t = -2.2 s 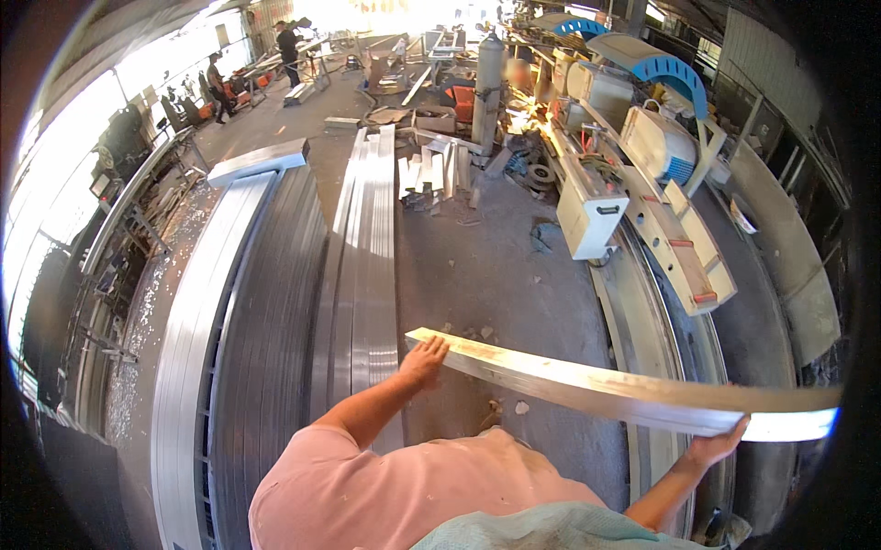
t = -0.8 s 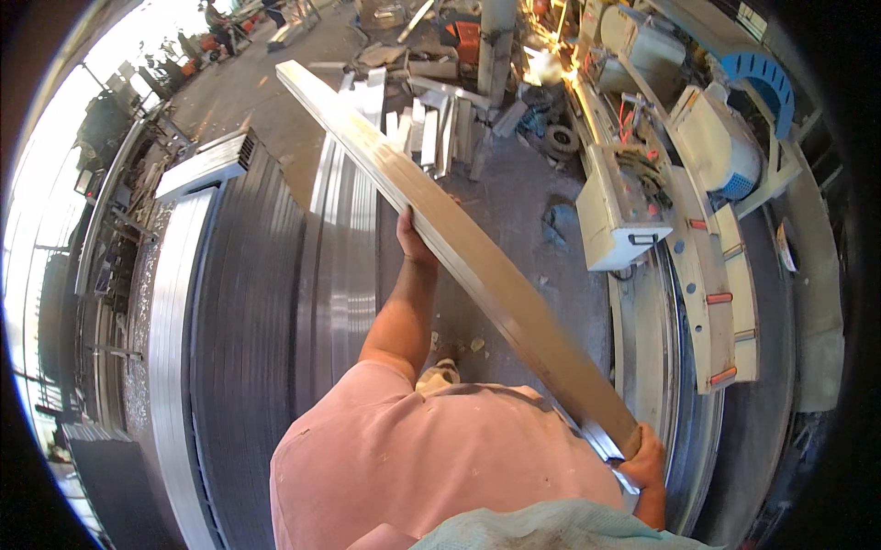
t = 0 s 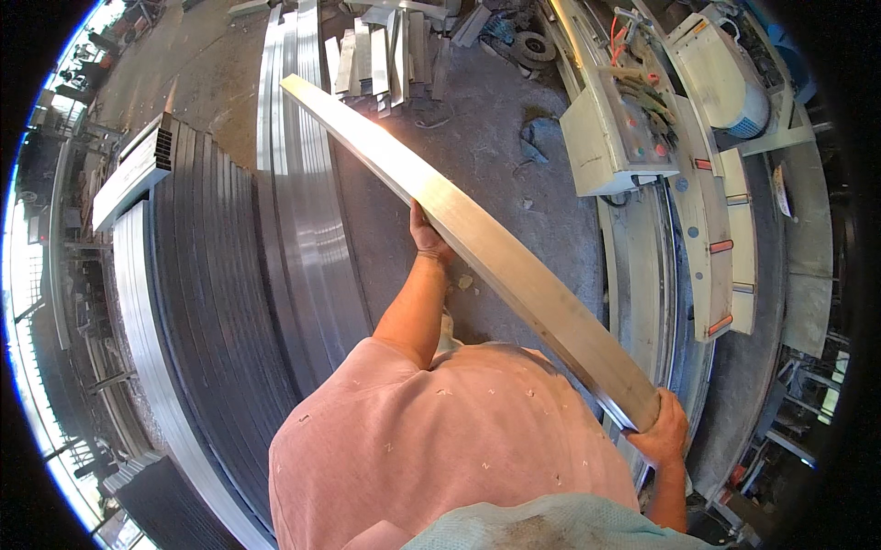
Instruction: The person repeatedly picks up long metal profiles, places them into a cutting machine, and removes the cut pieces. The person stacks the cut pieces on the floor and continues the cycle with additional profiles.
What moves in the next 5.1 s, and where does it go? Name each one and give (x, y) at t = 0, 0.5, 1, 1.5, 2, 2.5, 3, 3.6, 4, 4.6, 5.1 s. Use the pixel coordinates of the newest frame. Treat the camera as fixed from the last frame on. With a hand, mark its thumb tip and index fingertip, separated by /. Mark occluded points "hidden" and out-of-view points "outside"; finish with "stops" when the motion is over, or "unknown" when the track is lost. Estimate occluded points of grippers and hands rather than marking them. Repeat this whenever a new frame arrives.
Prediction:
long aluminium profile: (452, 213) (469, 220) (510, 271) (543, 318) (569, 364) (546, 358) (450, 238) (367, 92) (565, 98) (739, 278) (656, 354)
long aluminium profile: (445, 223) (460, 231) (502, 282) (534, 327) (560, 375) (533, 372) (443, 249) (355, 99) (515, 85) (456, 65) (336, 89)
long aluminium profile: (439, 231) (453, 241) (494, 290) (526, 336) (552, 384) (526, 379) (437, 258) (343, 107) (495, 84) (442, 58) (326, 85)
left hand: (408, 199)/(443, 184) (383, 173)/(413, 155) (372, 182)/(403, 152) (357, 185)/(397, 158) (353, 210)/(401, 184) (357, 210)/(379, 183) (374, 210)/(405, 172) (413, 224)/(456, 137) (453, 243)/(518, 175) (398, 155)/(426, 116) (329, 180)/(337, 153)
right hand: (628, 433)/(660, 390) (637, 451)/(677, 408) (642, 453)/(681, 418) (652, 466)/(693, 429) (647, 484)/(693, 444) (648, 499)/(687, 461) (622, 421)/(650, 388) (630, 297)/(648, 254) (742, 18)/outside (826, 309)/(832, 249) (689, 429)/(711, 403)

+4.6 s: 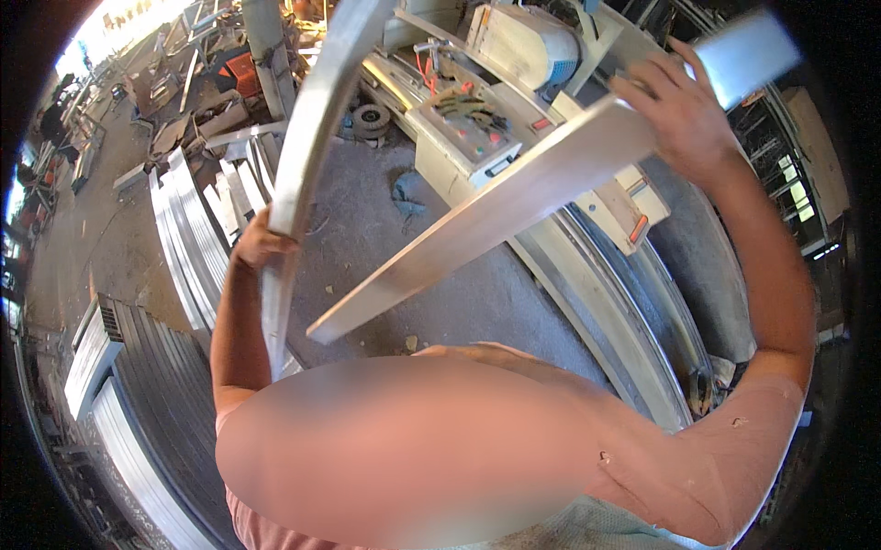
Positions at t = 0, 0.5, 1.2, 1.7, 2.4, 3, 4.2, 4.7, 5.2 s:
long aluminium profile: (564, 168) (584, 283) (531, 322) (549, 316) (585, 299) (585, 240) (474, 113) (495, 86) (466, 58)
long aluminium profile: (300, 165) (228, 224) (256, 350) (272, 370) (293, 371) (293, 363) (289, 256) hidden hidden
long aluminium profile: (289, 165) (219, 224) (250, 353) (268, 371) (288, 372) (288, 364) (285, 255) hidden hidden
left hand: (290, 250)/(298, 213) (252, 297)/(249, 275) (302, 404)/(294, 401) (325, 428)/(314, 423) (332, 424)/(326, 422) (333, 425)/(326, 421) (303, 312)/(297, 308) unknown
right hand: (659, 119)/(616, 78) (660, 312)/(659, 279) (586, 371)/(590, 336) (590, 358)/(598, 323) (588, 334)/(605, 297) (577, 271)/(596, 233) (536, 156)/(508, 185) (500, 119)/(515, 98) (474, 85)/(490, 69)

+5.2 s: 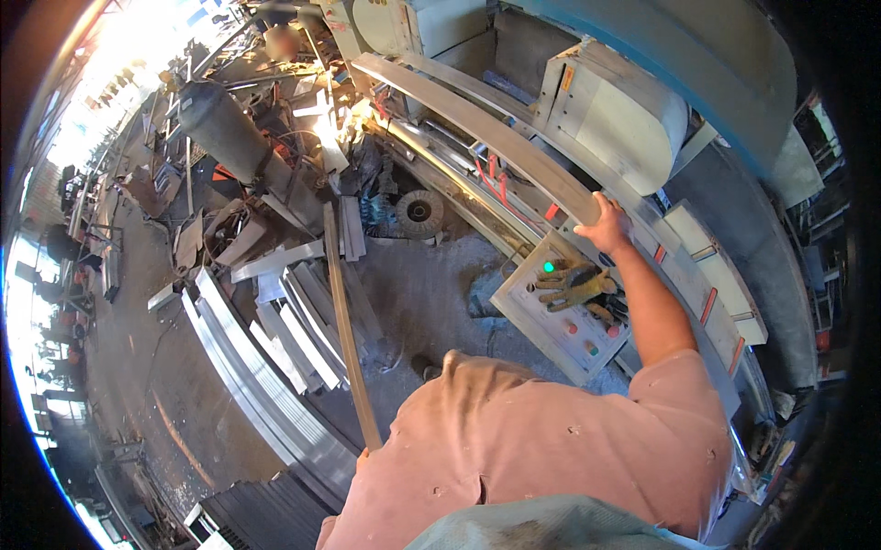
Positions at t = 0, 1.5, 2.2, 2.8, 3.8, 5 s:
long aluminium profile: (567, 192) (490, 71) (490, 69) (491, 58) (335, 535) (335, 535)
long aluminium profile: hidden (331, 356) (333, 352) hidden hidden (369, 406)
long aluminium profile: hidden (327, 356) (329, 352) hidden hidden (364, 407)
right hand: (578, 230)/(596, 191) (570, 158)/(585, 137) (564, 156)/(583, 141) (550, 157)/(558, 148) (479, 296)/(483, 281) (358, 366)/(360, 367)

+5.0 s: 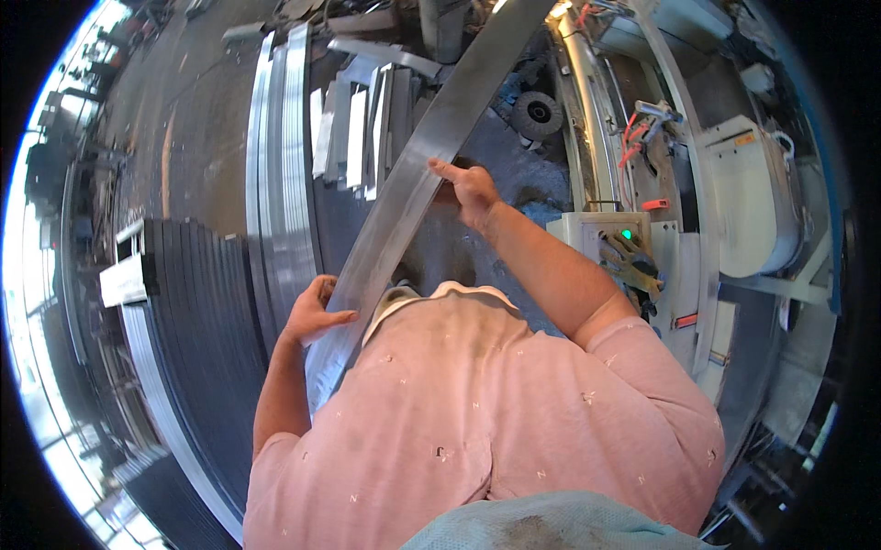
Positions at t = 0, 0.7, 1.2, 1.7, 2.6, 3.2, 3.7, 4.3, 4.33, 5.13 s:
long aluminium profile: (402, 206) (326, 298) (243, 378) (234, 375) (217, 396) (218, 389) (202, 374) (200, 319) (196, 318) (210, 233)
long aluminium profile: (396, 203) (328, 302) (247, 382) (238, 379) (223, 402) (227, 398) (220, 394) (214, 368) (210, 367) (193, 340)
left hand: (356, 318)/(341, 286) (311, 372)/(290, 347) (238, 402)/(207, 405) (228, 386)/(220, 359) (191, 425)/(188, 395) (183, 444)/(171, 411) (174, 428)/(165, 407) (176, 398)/(164, 382) (175, 396)/(163, 380) (158, 358)/(153, 343)
right hand: (431, 160)/(426, 166) (378, 268)/(335, 230) (329, 305)/(292, 283) (306, 339)/(253, 318) (388, 313)/(310, 265) (370, 322)/(310, 257) (355, 275)/(368, 244) (437, 236)/(436, 228) (433, 237)/(432, 228) (451, 261)/(474, 264)

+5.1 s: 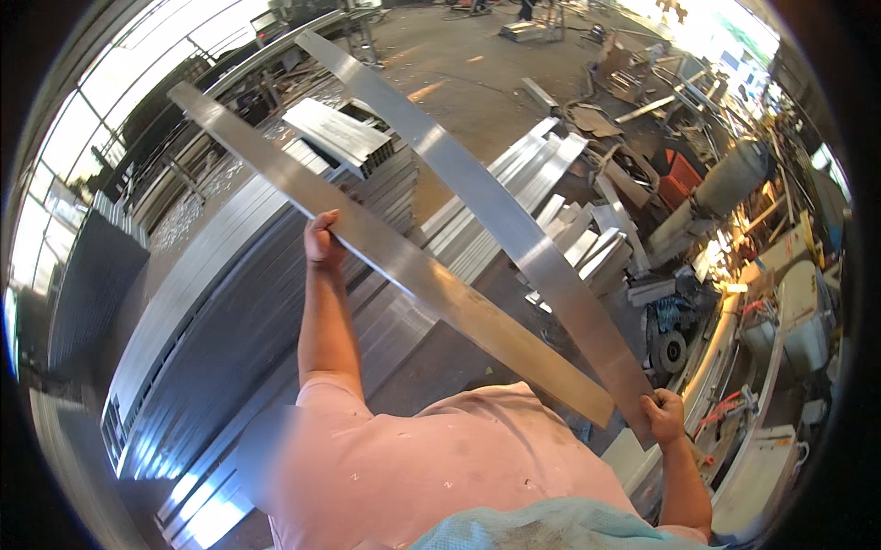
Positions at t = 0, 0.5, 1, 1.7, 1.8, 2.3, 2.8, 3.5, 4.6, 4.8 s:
long aluminium profile: (498, 213) (560, 251) (562, 276) (534, 265) (532, 265) (535, 255) (541, 250) (544, 231) (523, 177) (524, 175)
long aluminium profile: (379, 247) (294, 234) (268, 255) (241, 326) (239, 334) (234, 346) (239, 348) (224, 354) (245, 301) (260, 299)
left hand: (331, 214)/(340, 200) (318, 244)/(310, 226) (290, 261)/(278, 244) (251, 325)/(234, 306) (248, 333)/(230, 314) (243, 342)/(223, 329) (252, 344)/(229, 329) (269, 354)/(236, 357) (325, 322)/(298, 338) (333, 327)/(306, 341)
right hand: (641, 398)/(649, 409) (623, 423)/(625, 432) (590, 404)/(588, 412) (559, 363)/(560, 371) (560, 365)/(563, 370) (562, 351)/(564, 358) (566, 325)/(567, 333) (584, 335)/(588, 340) (596, 299)/(593, 304) (595, 294)/(593, 299)

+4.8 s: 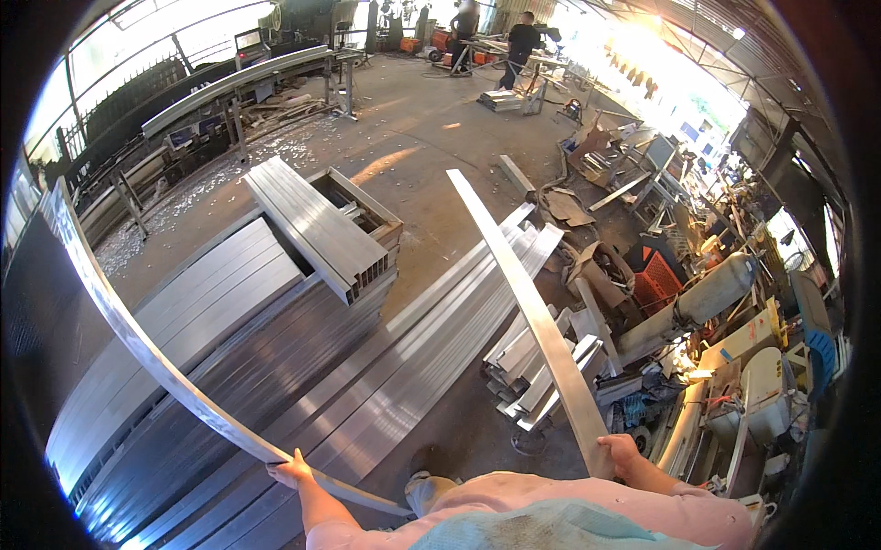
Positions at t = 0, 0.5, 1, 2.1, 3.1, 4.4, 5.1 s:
long aluminium profile: (533, 305) (520, 299) (516, 300) (657, 391) (737, 443) (727, 473) (721, 471)
left hand: (295, 451)/(264, 463) (303, 453)/(281, 465) (301, 454)/(278, 468) (655, 378)/(654, 371) (730, 459)/(730, 457) (592, 395)/(580, 380) (614, 398)/(605, 385)
right hand: (600, 438)/(596, 442) (595, 440)/(592, 444) (593, 445)/(589, 448) outside outside (706, 510)/(717, 512) (701, 511)/(711, 514)

